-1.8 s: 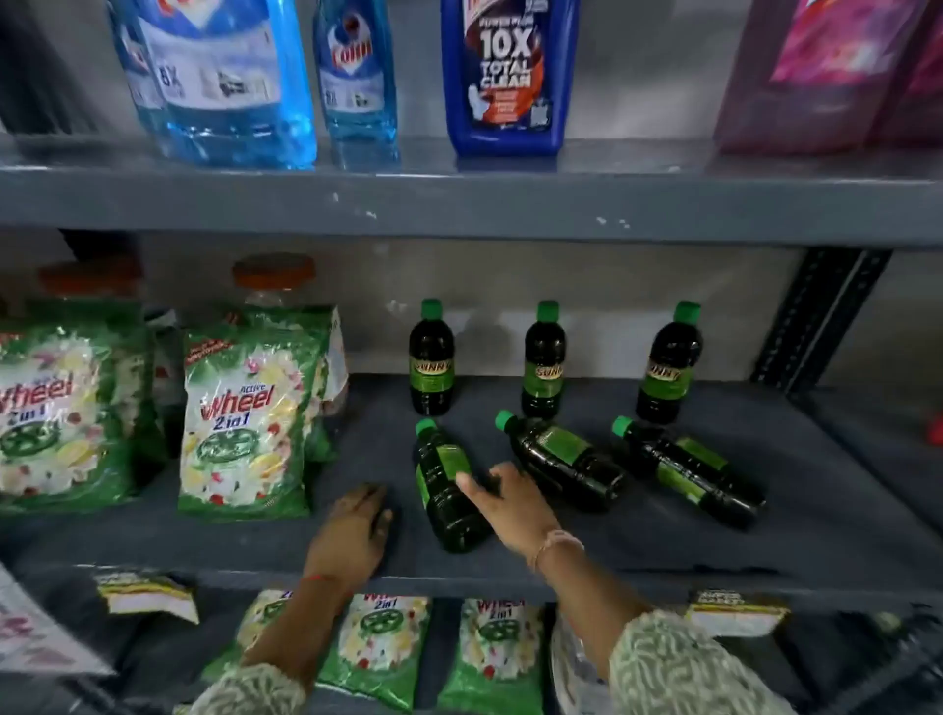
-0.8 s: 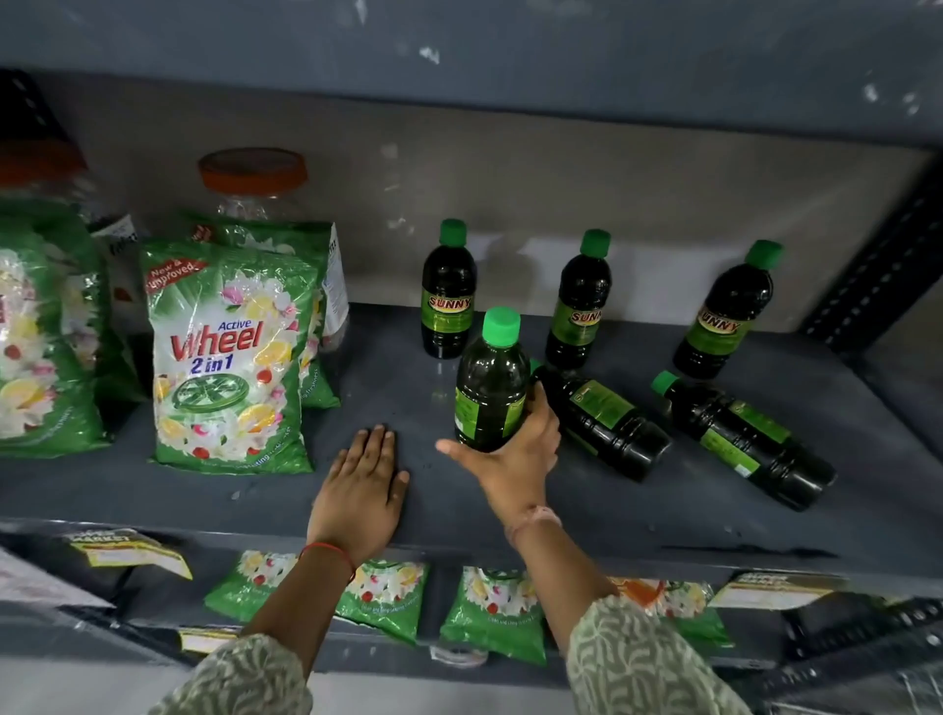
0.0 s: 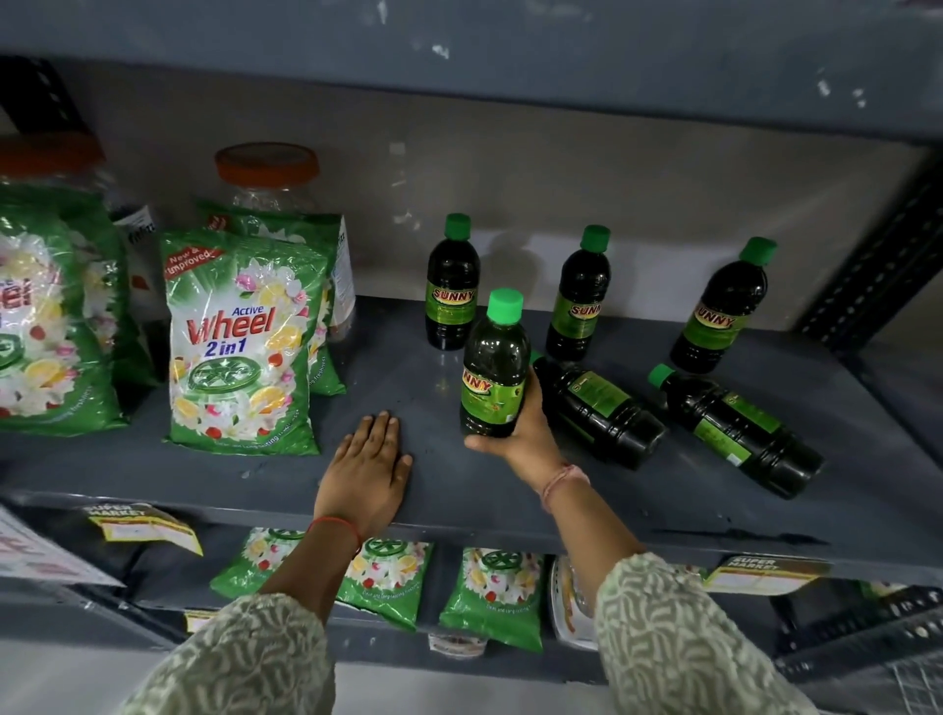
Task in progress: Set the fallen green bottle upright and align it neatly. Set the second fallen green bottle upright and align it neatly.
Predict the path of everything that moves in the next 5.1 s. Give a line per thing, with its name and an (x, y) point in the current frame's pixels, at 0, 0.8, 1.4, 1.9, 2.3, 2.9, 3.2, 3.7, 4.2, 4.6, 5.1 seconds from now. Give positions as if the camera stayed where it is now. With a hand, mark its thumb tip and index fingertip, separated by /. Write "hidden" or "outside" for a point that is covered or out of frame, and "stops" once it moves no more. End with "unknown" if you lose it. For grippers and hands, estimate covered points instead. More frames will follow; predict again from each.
dark bottle with green cap and label: (495, 370) (497, 373) (498, 394) (495, 444) stops
dark bottle with green cap and label: (598, 411) (598, 411) (598, 411) (598, 411) (584, 407) (590, 367) stops
left hand: (410, 451)/(392, 410) (407, 445)/(390, 408) (406, 448)/(391, 408) (404, 450)/(390, 412) (426, 444)/(410, 406) stops
right hand: (456, 438)/(511, 368) (477, 437)/(502, 393) (479, 465)/(504, 420) (501, 504)/(560, 439) (562, 432)/(590, 411) (544, 415)/(607, 383) (536, 421)/(612, 377) (539, 432)/(610, 386) (546, 451)/(596, 388) (562, 442)/(596, 394) (555, 434)/(598, 391)

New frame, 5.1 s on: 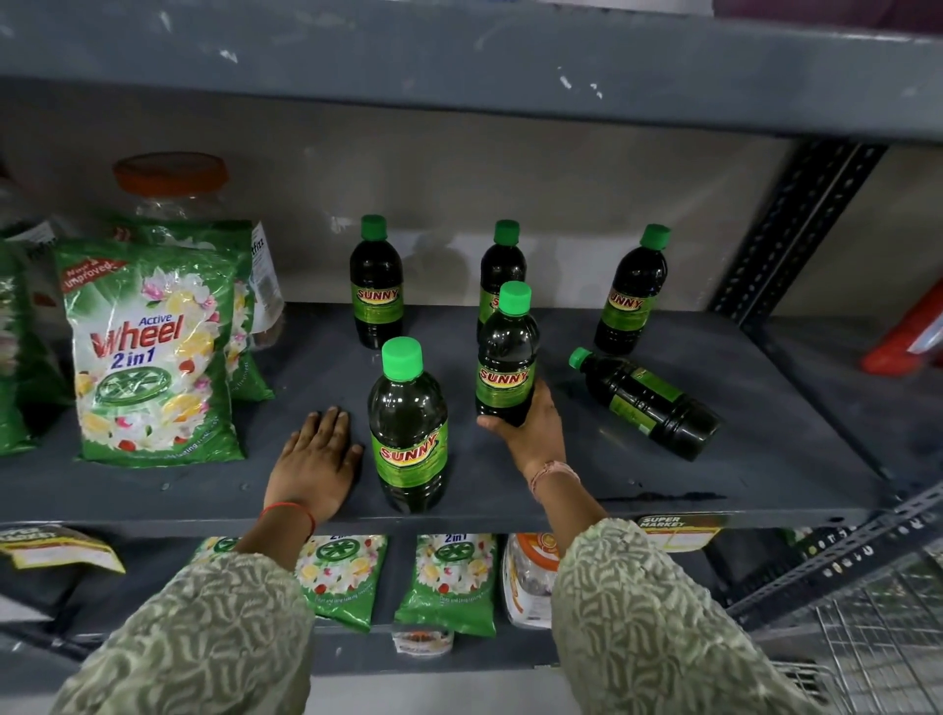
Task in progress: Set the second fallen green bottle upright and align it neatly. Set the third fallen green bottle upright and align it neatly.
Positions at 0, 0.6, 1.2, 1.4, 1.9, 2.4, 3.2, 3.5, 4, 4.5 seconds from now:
dark bottle with green cap and label: (507, 360) (507, 428) stops
dark bottle with green cap and label: (648, 402) (648, 402) (624, 399) (607, 346) (602, 356) (584, 359) (582, 357) (581, 358) (581, 359) (598, 421)
right hand: (479, 420)/(520, 377) (486, 499)/(543, 431) (600, 419)/(621, 399) (562, 374)/(622, 362) (553, 391)/(617, 363) (560, 425)/(608, 366) (554, 421)/(599, 388) (555, 422)/(598, 387) (553, 419)/(597, 382) (562, 488)/(603, 460)

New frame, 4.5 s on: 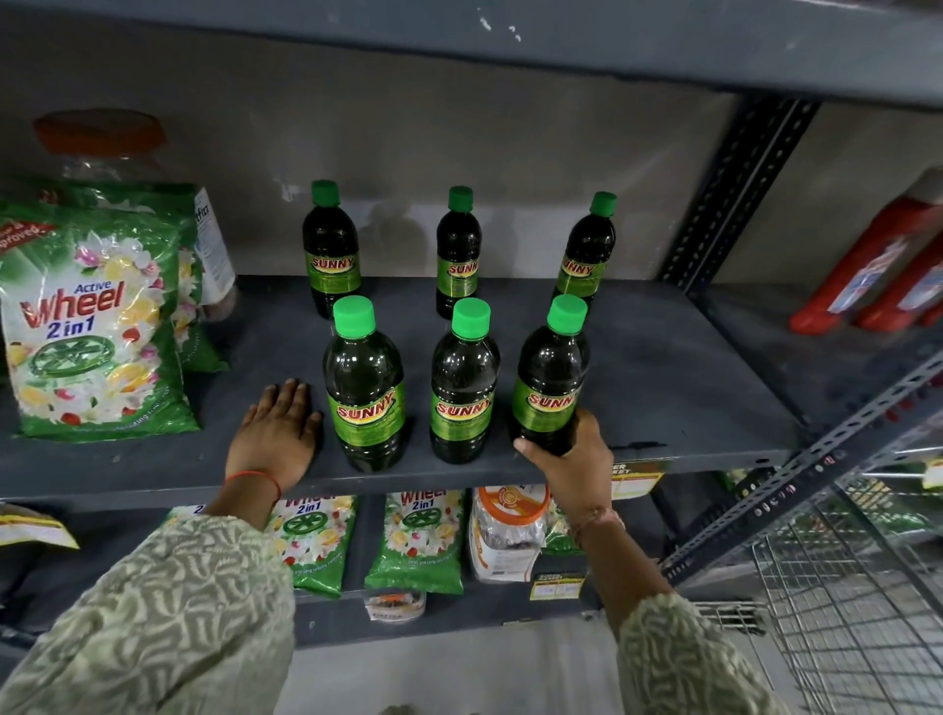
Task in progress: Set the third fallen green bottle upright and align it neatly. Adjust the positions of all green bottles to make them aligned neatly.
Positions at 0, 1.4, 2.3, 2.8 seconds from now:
dark bottle with green cap and label: (364, 389) (364, 389) (364, 389) (316, 391)
dark bottle with green cap and label: (464, 386) (497, 388) (514, 384) (495, 387)
dark bottle with green cap and label: (550, 379) (645, 385) (677, 387) (677, 387)
left hand: (315, 410)/(300, 377) (515, 457)/(464, 430) (425, 461)/(324, 451) (363, 456)/(298, 434)
right hand: (517, 442)/(555, 415) (617, 455)/(655, 414) (505, 470)/(562, 401) (469, 457)/(510, 413)

